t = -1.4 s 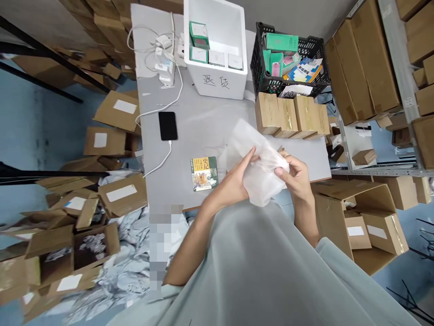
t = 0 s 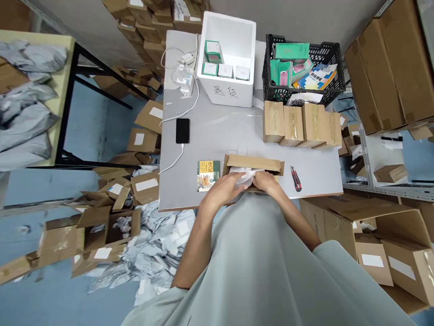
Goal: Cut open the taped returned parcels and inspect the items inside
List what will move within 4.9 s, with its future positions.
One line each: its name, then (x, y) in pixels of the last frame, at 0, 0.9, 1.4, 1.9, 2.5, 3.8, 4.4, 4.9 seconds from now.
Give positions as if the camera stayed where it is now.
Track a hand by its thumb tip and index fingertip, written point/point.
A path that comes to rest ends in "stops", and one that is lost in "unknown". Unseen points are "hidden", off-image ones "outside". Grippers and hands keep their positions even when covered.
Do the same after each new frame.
white translucent wrapping bag: (244, 177) (245, 179) (224, 150) (222, 114) stops
open brown cardboard box: (254, 172) (252, 173) (229, 146) (221, 123) stops
green and yellow book: (208, 175) (208, 175) (208, 175) (208, 175) (210, 176) (240, 172) (251, 185) (262, 183)
left hand: (245, 184)/(248, 175) (226, 185)/(225, 180) (196, 154)/(202, 153) (187, 153)/(187, 147) (204, 183)/(200, 183) (225, 184)/(230, 178) (252, 188)/(254, 177) (257, 184)/(254, 174)
right hand: (255, 178)/(255, 182) (265, 189)/(283, 177) (256, 159)/(259, 145) (245, 147)/(248, 143) (216, 188)/(217, 182) (252, 177)/(251, 180) (253, 195)/(256, 189) (270, 179)/(272, 175)

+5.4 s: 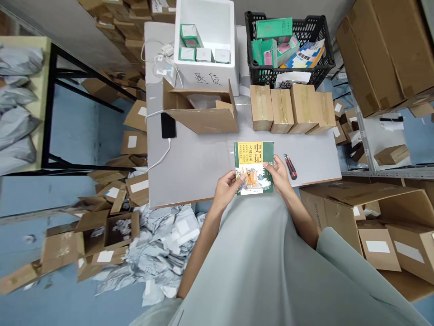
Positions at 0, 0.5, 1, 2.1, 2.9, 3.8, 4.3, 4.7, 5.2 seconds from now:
green and yellow book: (254, 168) (256, 167) (242, 168) (185, 190) (169, 211) (175, 205) (182, 198) (194, 179) (222, 171)
left hand: (246, 175)/(246, 174) (248, 176)/(247, 174) (238, 178)/(237, 179) (206, 188)/(216, 182) (197, 201)/(207, 191) (198, 197)/(208, 189) (200, 194)/(208, 189) (217, 189)/(219, 183) (219, 171)/(223, 164)
right hand: (263, 161)/(264, 158) (263, 161)/(264, 157) (254, 164)/(255, 161) (228, 176)/(234, 165) (217, 187)/(225, 174) (218, 184)/(225, 173) (228, 180)/(241, 163) (208, 192)/(221, 171) (247, 168)/(247, 165)

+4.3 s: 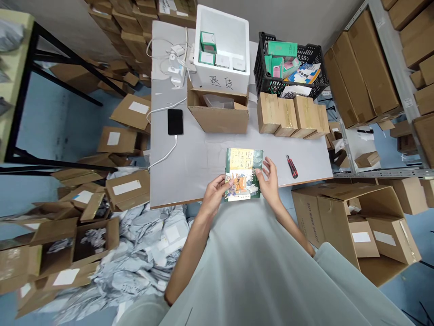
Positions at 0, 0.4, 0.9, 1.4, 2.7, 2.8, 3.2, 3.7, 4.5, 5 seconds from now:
green and yellow book: (243, 174) (249, 162) (266, 159) (270, 156) (268, 150) (266, 150) (255, 144) (249, 142) stops
left hand: (236, 180)/(235, 179) (250, 176)/(246, 173) (252, 160)/(247, 157) (262, 159)/(254, 157) (255, 157)/(247, 151) (254, 155)/(247, 151) (248, 151)/(238, 148) (240, 148)/(232, 146) (240, 145)/(232, 145) (243, 145)/(234, 143)
right hand: (257, 169)/(263, 157) (243, 178)/(249, 162) (279, 157)/(273, 157) (281, 156)/(275, 155) (284, 151)/(273, 149) (281, 151)/(272, 149) (273, 154)/(268, 145) (263, 156)/(263, 140) stops

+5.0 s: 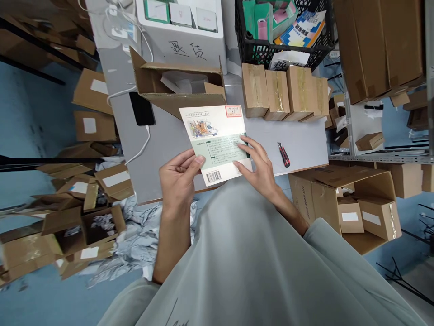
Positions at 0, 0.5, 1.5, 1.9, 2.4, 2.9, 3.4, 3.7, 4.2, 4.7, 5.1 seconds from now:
green and yellow book: (216, 145) (218, 143) (218, 145) (217, 143) (216, 136) (214, 130) (222, 133) (245, 140) (243, 153) (239, 155) (239, 156)
left hand: (206, 155)/(200, 148) (207, 154)/(203, 147) (208, 156)/(205, 147) (207, 153)/(204, 146) (208, 146)/(204, 141) (206, 138)/(202, 135) (213, 141)/(209, 138) (241, 158)/(239, 153) (226, 158)/(229, 156) (228, 165)/(226, 162) (225, 164)/(222, 157)
right hand: (235, 162)/(232, 142) (236, 164)/(237, 141) (234, 168)/(235, 145) (235, 164)/(233, 145) (231, 156)/(229, 137) (229, 151)/(228, 131) (235, 155)/(235, 137) (234, 157)/(239, 137) (258, 150)/(249, 147) (253, 151)/(247, 147) (254, 155)/(249, 149)

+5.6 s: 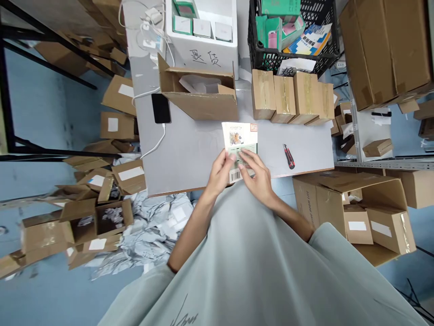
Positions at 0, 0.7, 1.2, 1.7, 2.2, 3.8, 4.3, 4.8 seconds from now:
white translucent wrapping bag: (200, 84) (200, 84) (200, 84) (200, 84) (200, 84) (200, 84) (198, 126) outside
open brown cardboard box: (199, 93) (199, 93) (199, 93) (199, 93) (199, 93) (199, 93) (207, 128) (18, 194)
green and yellow book: (241, 149) (235, 152) (241, 167) (239, 157) (238, 149) (307, 42) stops
left hand: (238, 154)/(240, 151) (218, 153)/(226, 149) (232, 165)/(226, 162) (224, 150)/(224, 148) (240, 147)/(235, 139) (162, 99)/(161, 100) (160, 134)/(176, 138) outside
right hand: (239, 164)/(234, 153) (250, 156)/(250, 144) (245, 160)/(252, 159) (249, 151)/(252, 144) (245, 154)/(241, 144) (239, 101)/(237, 104) (236, 127)/(231, 130) (54, 165)/(65, 156)

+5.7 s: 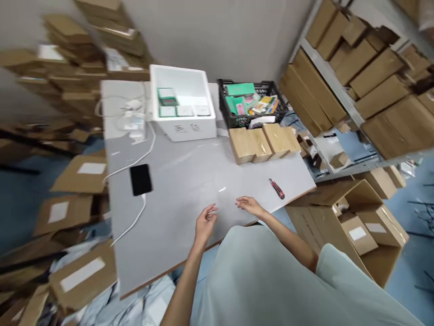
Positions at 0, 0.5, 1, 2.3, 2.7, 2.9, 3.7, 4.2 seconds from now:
small taped cardboard parcel: (291, 140) (291, 140) (292, 138) (226, 205) (221, 213) (223, 211) (233, 205) (230, 210)
left hand: (215, 215)/(214, 206) (249, 192)/(249, 185) (271, 173)/(266, 167) (199, 210)/(206, 208) (208, 228)/(204, 221) (214, 227)/(205, 219) (222, 219)/(210, 214) (214, 223)/(209, 218)
right hand: (233, 205)/(235, 203) (286, 187)/(286, 187) (283, 152)/(293, 145) (247, 220)/(240, 200) (246, 217)/(234, 203) (244, 215)/(238, 196) (247, 200)/(247, 196) (248, 202)/(248, 202)

